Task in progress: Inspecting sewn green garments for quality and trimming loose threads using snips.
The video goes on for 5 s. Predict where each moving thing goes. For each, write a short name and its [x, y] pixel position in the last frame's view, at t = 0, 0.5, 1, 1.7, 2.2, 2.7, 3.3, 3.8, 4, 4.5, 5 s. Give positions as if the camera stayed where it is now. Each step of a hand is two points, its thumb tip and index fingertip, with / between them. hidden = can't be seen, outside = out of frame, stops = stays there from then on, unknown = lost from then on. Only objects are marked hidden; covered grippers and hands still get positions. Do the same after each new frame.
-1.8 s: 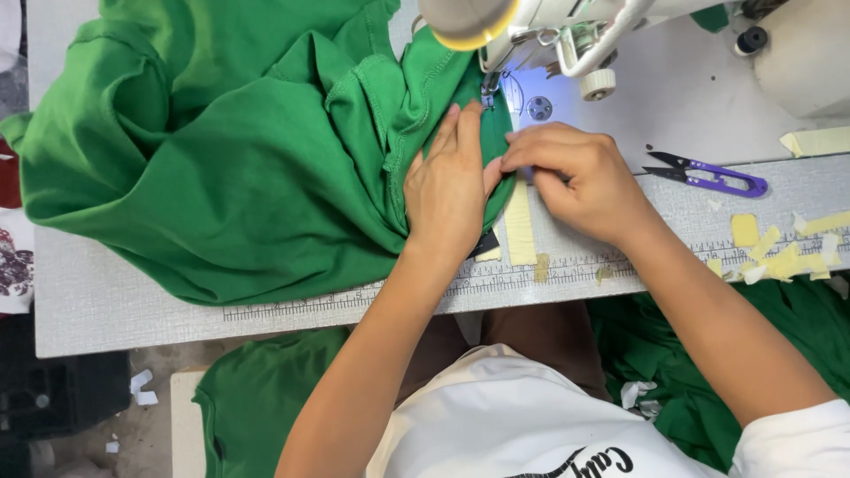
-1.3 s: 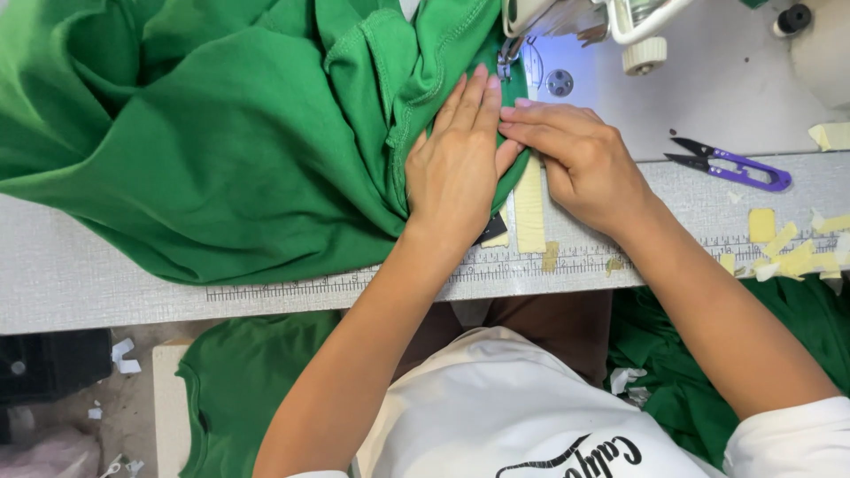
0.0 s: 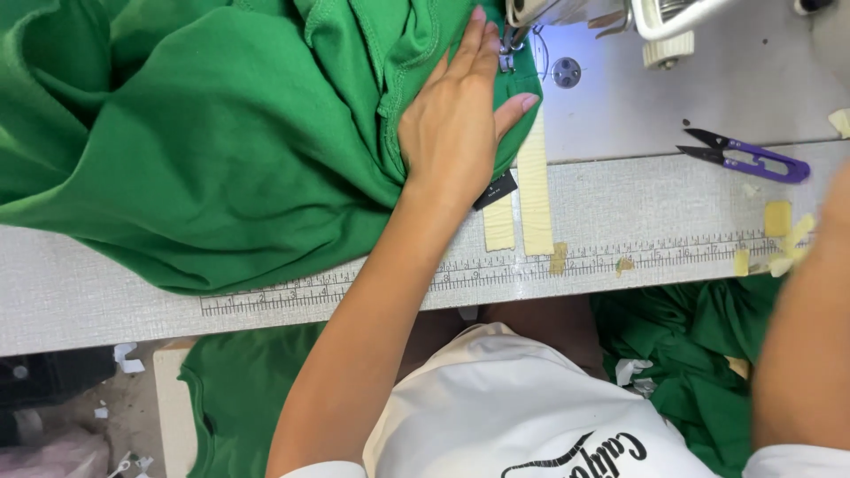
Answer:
green T-shirt with black neck label: [259, 146] [261, 148] [255, 141] [249, 141] [230, 194] [207, 207] [207, 221] [426, 251] [454, 241] [461, 284] [437, 285]
purple thread snips with black blades: [744, 157] [744, 157] [744, 157] [764, 166] [570, 141] [511, 151] [506, 175] outside outside [773, 234] [760, 230]
left hand: [533, 99]/[493, 30] [539, 99]/[493, 26] [537, 99]/[491, 12] [540, 91]/[497, 16] [488, 193]/[457, 138] [477, 211]/[439, 146] [396, 197]/[432, 136] [496, 275]/[462, 271] [441, 321]/[450, 307] [309, 253]/[362, 264] [398, 325]/[365, 297]

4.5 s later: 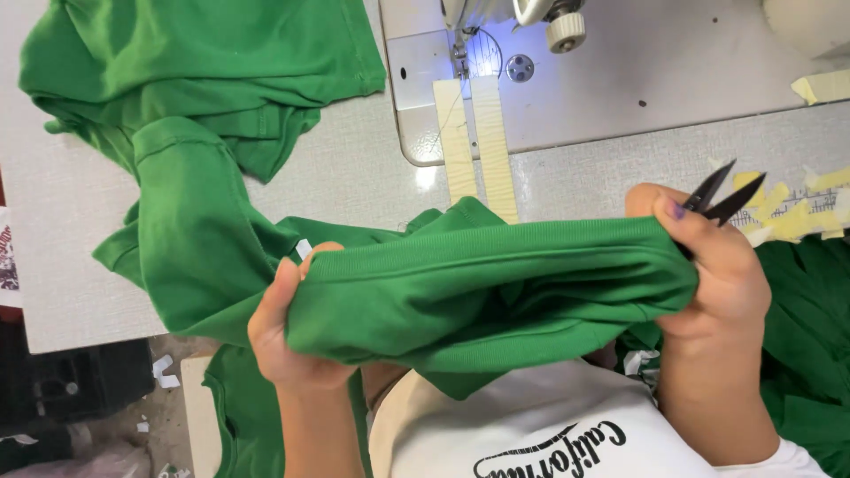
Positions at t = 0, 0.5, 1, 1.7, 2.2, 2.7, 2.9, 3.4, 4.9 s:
green T-shirt with black neck label: [412, 285] [392, 288] [396, 299] [403, 286] [402, 279] [370, 297] [406, 296] [391, 306] [413, 286]
purple thread snips with black blades: [695, 223] [685, 220] [695, 199] [688, 217] [679, 232] [644, 250] [647, 255] [653, 247] [701, 232]
left hand: [280, 265]/[328, 273] [352, 324]/[328, 302] [355, 326]/[357, 297] [346, 265]/[337, 260] [350, 233]/[331, 212] [521, 215]/[468, 257] [460, 188]/[415, 238] [425, 189]/[378, 236] [403, 144]/[408, 227]
right hand: [667, 203]/[675, 249] [637, 235]/[665, 244] [672, 190]/[676, 219] [667, 205]/[666, 242] [657, 226]/[648, 257] [622, 271]/[606, 270] [605, 272]/[609, 292] [624, 245]/[633, 279] [670, 221]/[669, 246]

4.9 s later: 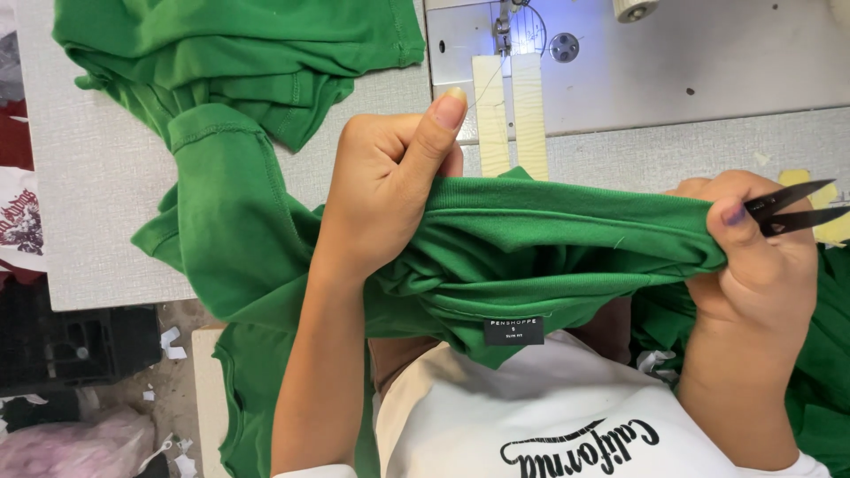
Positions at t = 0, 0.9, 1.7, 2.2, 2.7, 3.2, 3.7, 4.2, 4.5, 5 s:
green T-shirt with black neck label: [445, 259] [476, 251] [696, 309] [616, 220] [614, 223] [605, 216] [607, 227] [589, 230] [602, 219] [608, 223]
purple thread snips with black blades: [754, 218] [811, 147] hidden hidden [754, 45] [765, 85] [656, 90] [745, 170] [591, 287] [599, 285]
left hand: [454, 104]/[447, 195] [532, 147]/[466, 184] [708, 449]/[706, 441] [511, 195]/[534, 160] [505, 185]/[525, 135] [503, 187]/[517, 130] [499, 187]/[516, 133] [516, 195]/[523, 134] [522, 205]/[526, 137] [537, 221]/[542, 142]
right hand: [720, 206]/[713, 234] [742, 130]/[741, 147] unknown

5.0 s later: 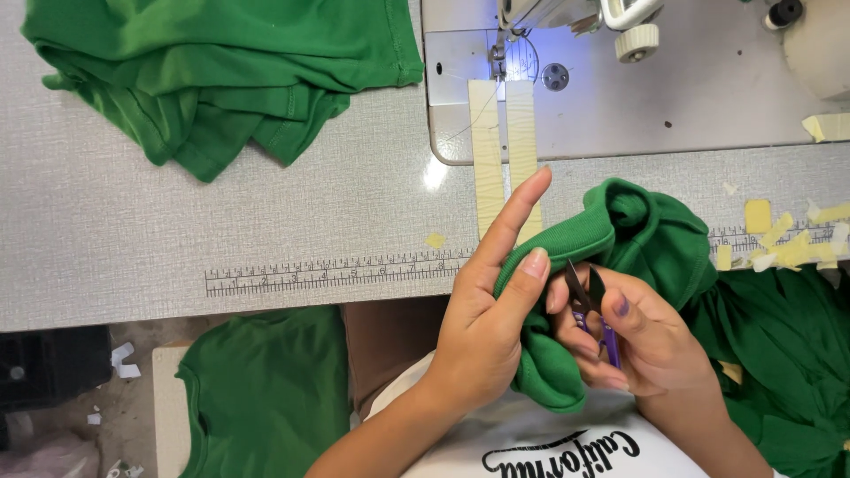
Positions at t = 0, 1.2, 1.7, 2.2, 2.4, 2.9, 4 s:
green T-shirt with black neck label: [611, 259] [625, 266] [618, 266] [575, 276] [582, 280] [575, 261] [533, 288]
purple thread snips with black blades: [594, 313] [597, 312] [622, 310] [736, 218] [751, 194] [775, 228] [654, 226]
left hand: [543, 254]/[545, 176] [563, 269]/[605, 251] [557, 267]/[592, 251] [505, 224]/[515, 200] [567, 214]/[575, 199] [568, 189]/[561, 231] [536, 241]/[566, 251]
right hand: [615, 296]/[558, 307] [605, 297]/[579, 319] [633, 314]/[606, 333] [683, 203]/[679, 211] [703, 170]/[702, 220] [836, 219]/[722, 168] [609, 231]/[618, 209]

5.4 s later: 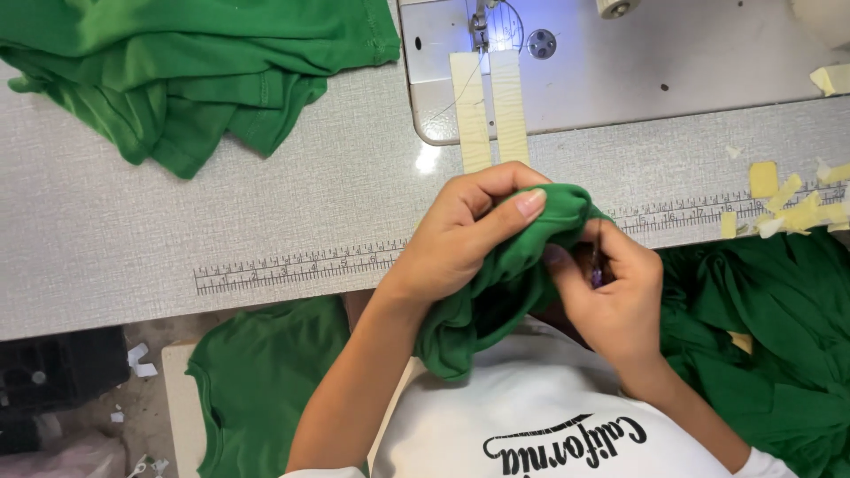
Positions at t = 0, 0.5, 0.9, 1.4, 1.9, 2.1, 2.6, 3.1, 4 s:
green T-shirt with black neck label: [511, 279] [675, 254] [629, 217] [603, 212] [594, 209] [594, 210] [591, 214] [590, 216] [594, 230]
purple thread snips with black blades: [596, 263] [699, 174] [793, 92] [649, 199] [661, 238] [659, 239] [654, 239] [660, 241] [643, 248]
left hand: [536, 198]/[552, 210] [595, 212]/[631, 185] [540, 167]/[568, 149] [549, 170]/[577, 141] [548, 186]/[590, 134] [547, 189]/[591, 134] [538, 196]/[594, 161] [543, 198]/[601, 167] [546, 210]/[602, 174]

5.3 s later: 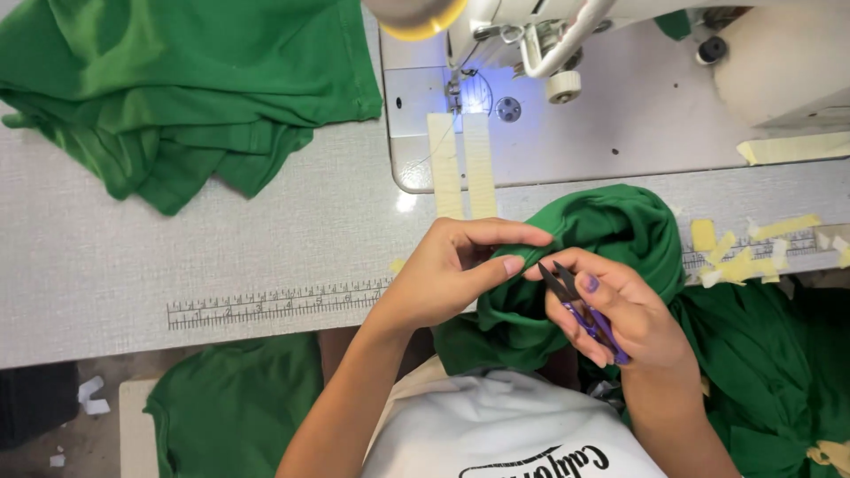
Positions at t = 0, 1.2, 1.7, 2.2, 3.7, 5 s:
green T-shirt with black neck label: [564, 259] [550, 266] [551, 264] [557, 267] [537, 272] [541, 276]
purple thread snips with black blades: [582, 312] [568, 312] [566, 310] [566, 315] [589, 295] [588, 302]
left hand: [522, 263]/[545, 238] [511, 264]/[546, 248] [515, 267]/[548, 251] [517, 267]/[547, 249] [515, 244]/[534, 237] [531, 251]/[529, 231]
right hand: [583, 276]/[535, 275] [565, 270]/[525, 287] [562, 275]/[531, 283] [552, 283]/[540, 287] [587, 256]/[563, 254] [588, 264]/[569, 265]

